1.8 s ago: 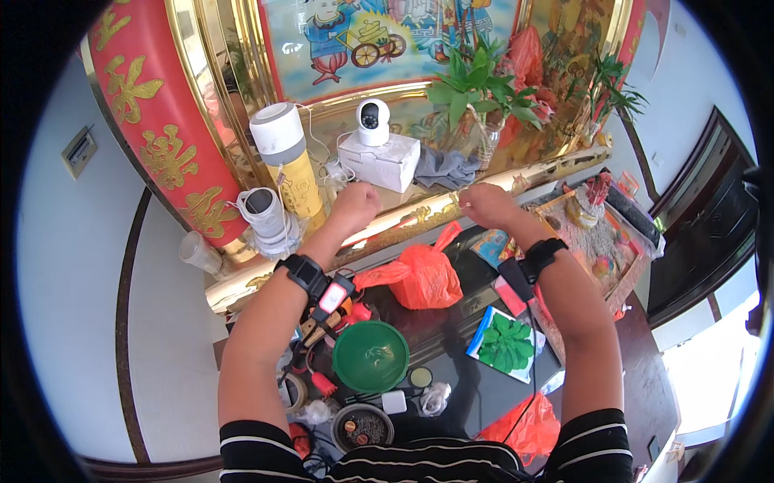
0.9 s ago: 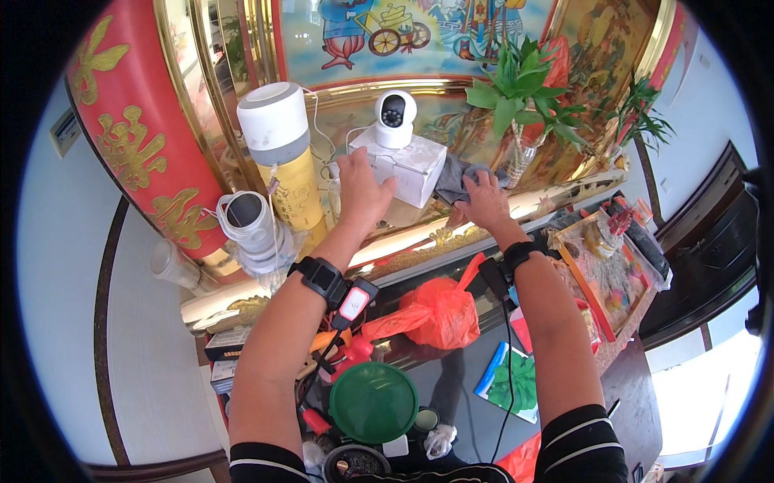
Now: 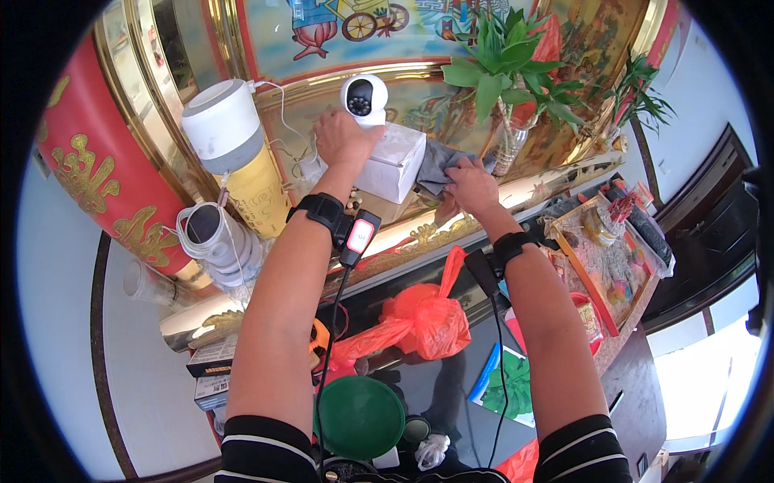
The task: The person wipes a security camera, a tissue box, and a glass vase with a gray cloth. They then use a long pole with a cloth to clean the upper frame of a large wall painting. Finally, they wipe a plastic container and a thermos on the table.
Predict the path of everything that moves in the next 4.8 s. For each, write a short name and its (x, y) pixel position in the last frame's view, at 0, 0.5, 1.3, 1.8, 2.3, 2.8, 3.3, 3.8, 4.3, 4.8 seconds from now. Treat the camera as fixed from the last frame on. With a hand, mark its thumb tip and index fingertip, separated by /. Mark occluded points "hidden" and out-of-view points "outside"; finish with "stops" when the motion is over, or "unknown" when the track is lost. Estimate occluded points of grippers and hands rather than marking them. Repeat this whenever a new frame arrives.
white security camera: (364, 100) (330, 94) (326, 103) (334, 100) stops
gray cloth: (443, 167) (449, 157) (447, 170) (484, 186) (514, 159) (524, 173) (500, 193) (486, 180) (501, 181) (506, 193)
glass vase with lucky bamboo: (509, 145) (509, 145) (509, 145) (509, 145) (509, 145) (509, 145) (493, 144) (498, 138) (494, 137) (488, 139)
left hand: (381, 132)/(343, 119) (358, 115)/(330, 116) (349, 120)/(316, 119) stops
right hand: (449, 188)/(448, 176) (472, 165)/(476, 160) (444, 181)/(450, 162) (499, 209)/(499, 198) (519, 162)/(518, 148) (507, 190)/(507, 182) (491, 207)/(494, 204) (471, 186)/(472, 179) (506, 190)/(504, 182) (494, 158)/(498, 153)

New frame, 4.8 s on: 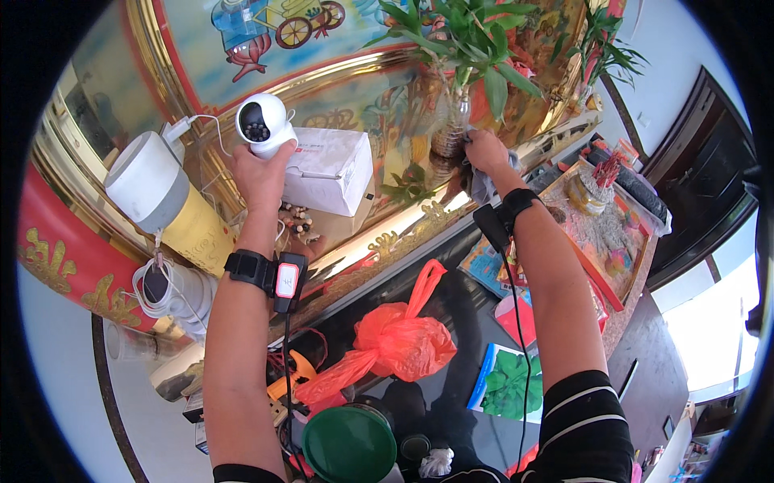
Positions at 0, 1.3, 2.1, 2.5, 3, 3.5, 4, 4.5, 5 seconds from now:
gray cloth: (484, 181) (459, 177) (422, 196) (414, 181) (414, 181) (414, 181) (414, 181) (414, 181) (423, 173)
glass vase with lucky bamboo: (452, 126) (429, 131) (431, 128) (434, 118) (435, 109) (464, 120) stops
right hand: (465, 145)/(468, 139) (470, 170)/(470, 171) (416, 195)/(404, 183) (397, 165)/(410, 143) (411, 128)/(451, 118) (456, 132)/(465, 110) (450, 128)/(477, 110) (436, 163)/(462, 129) (435, 181)/(440, 165)

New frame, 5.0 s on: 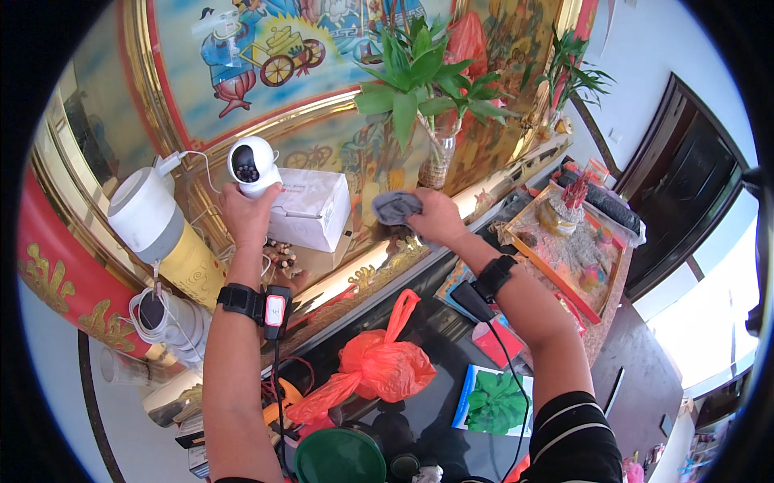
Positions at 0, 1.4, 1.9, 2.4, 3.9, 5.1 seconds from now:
white security camera: (254, 165) (252, 168) (256, 166) (241, 169) (231, 163) (249, 164)
gray cloth: (398, 209) (301, 186) (305, 203) (311, 184) (273, 185) (309, 162)
white cardboard box: (310, 209) (313, 224) (317, 232) (318, 227) (315, 210) (317, 206)
left hand: (277, 186)/(244, 186) (279, 185)/(242, 186) (283, 182)/(246, 188) (274, 176)/(238, 187) (257, 161)/(234, 177) (277, 168)/(246, 183)
right hand: (409, 216)/(414, 201) (311, 212)/(300, 184) (335, 217)/(315, 212) (319, 158)/(319, 148) (274, 199)/(275, 184) (307, 168)/(311, 149)

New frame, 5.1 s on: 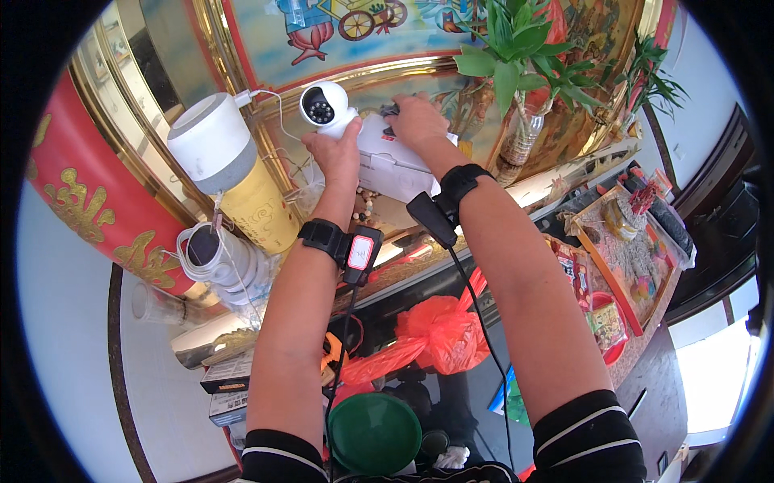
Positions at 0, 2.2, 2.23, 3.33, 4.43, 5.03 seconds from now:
white security camera: (328, 109) (374, 108) stops
gray cloth: (392, 116) (479, 210) (476, 211) (398, 233) (434, 231) (364, 219)
white cardboard box: (394, 162) (386, 148) stops
beaded bracelet: (364, 206) (364, 206) (364, 206) (367, 204) (355, 189) (316, 174)
left hand: (358, 118)/(320, 129) (429, 202)/(419, 198) (424, 203)/(414, 200) (359, 208)/(357, 204) (360, 206)/(359, 198) (317, 175)/(313, 162)
right hand: (389, 122)/(394, 104) (467, 218)/(475, 181) (463, 222)/(469, 185) (411, 246)/(387, 219) (441, 235)/(422, 212) (350, 225)/(337, 201)

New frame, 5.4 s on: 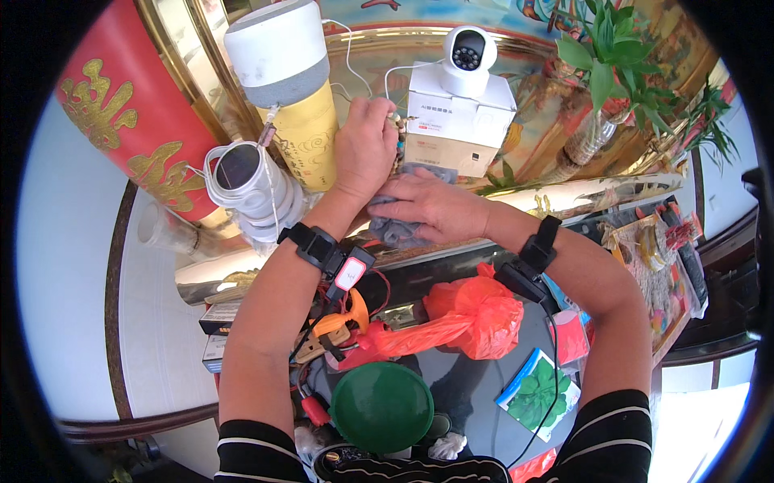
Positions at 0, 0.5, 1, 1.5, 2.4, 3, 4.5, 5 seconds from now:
gray cloth: (402, 217) (432, 212) (544, 192) (516, 195) (523, 177) (557, 233) (470, 203) (615, 262)
white cardboard box: (461, 109) (461, 109) (461, 109) (460, 109) (443, 119) stops
beaded bracelet: (398, 135) (397, 139) (403, 150) (409, 160) stops
left hand: (388, 123)/(391, 110) (389, 120)/(391, 108) (419, 158)/(417, 150) (413, 119)/(406, 107) (408, 154)/(414, 125) (455, 199)/(463, 187) (417, 185)/(419, 179) (381, 232)/(385, 217)
right hand: (411, 233)/(376, 212) (443, 215)/(407, 202) (541, 179)/(534, 133) (501, 169)/(497, 127) (523, 186)/(531, 161) (564, 229)/(567, 207) (478, 215)/(454, 197) (630, 251)/(631, 234)

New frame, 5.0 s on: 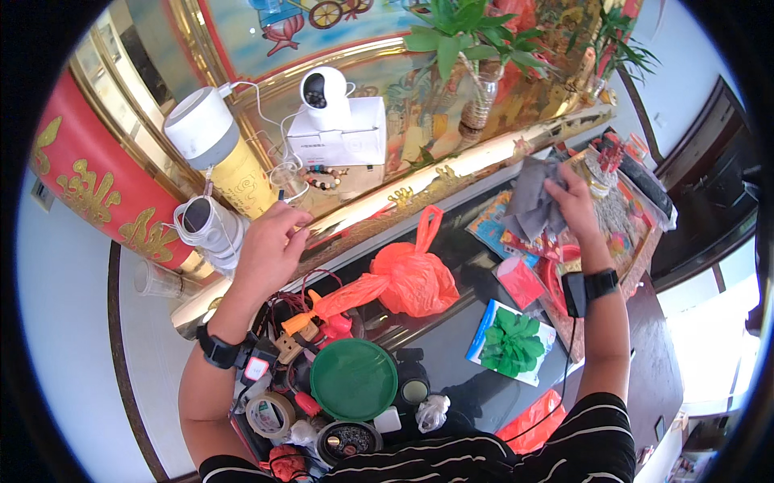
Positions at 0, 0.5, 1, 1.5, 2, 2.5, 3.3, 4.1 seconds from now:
gray cloth: (535, 199) (567, 338) (522, 404) (522, 422) (506, 439) (509, 441) (516, 455) (513, 444)
left hand: (304, 234)/(305, 223) (309, 355)/(320, 329) (413, 465)/(428, 432) outside/(426, 456) outside outside outside unknown
right hand: (545, 184)/(542, 170) (600, 316)/(588, 304) (557, 390)/(539, 367) (540, 419)/(540, 398) (516, 439)/(514, 419) (523, 437)/(520, 421) (527, 450)/(525, 438) (526, 439)/(522, 426)

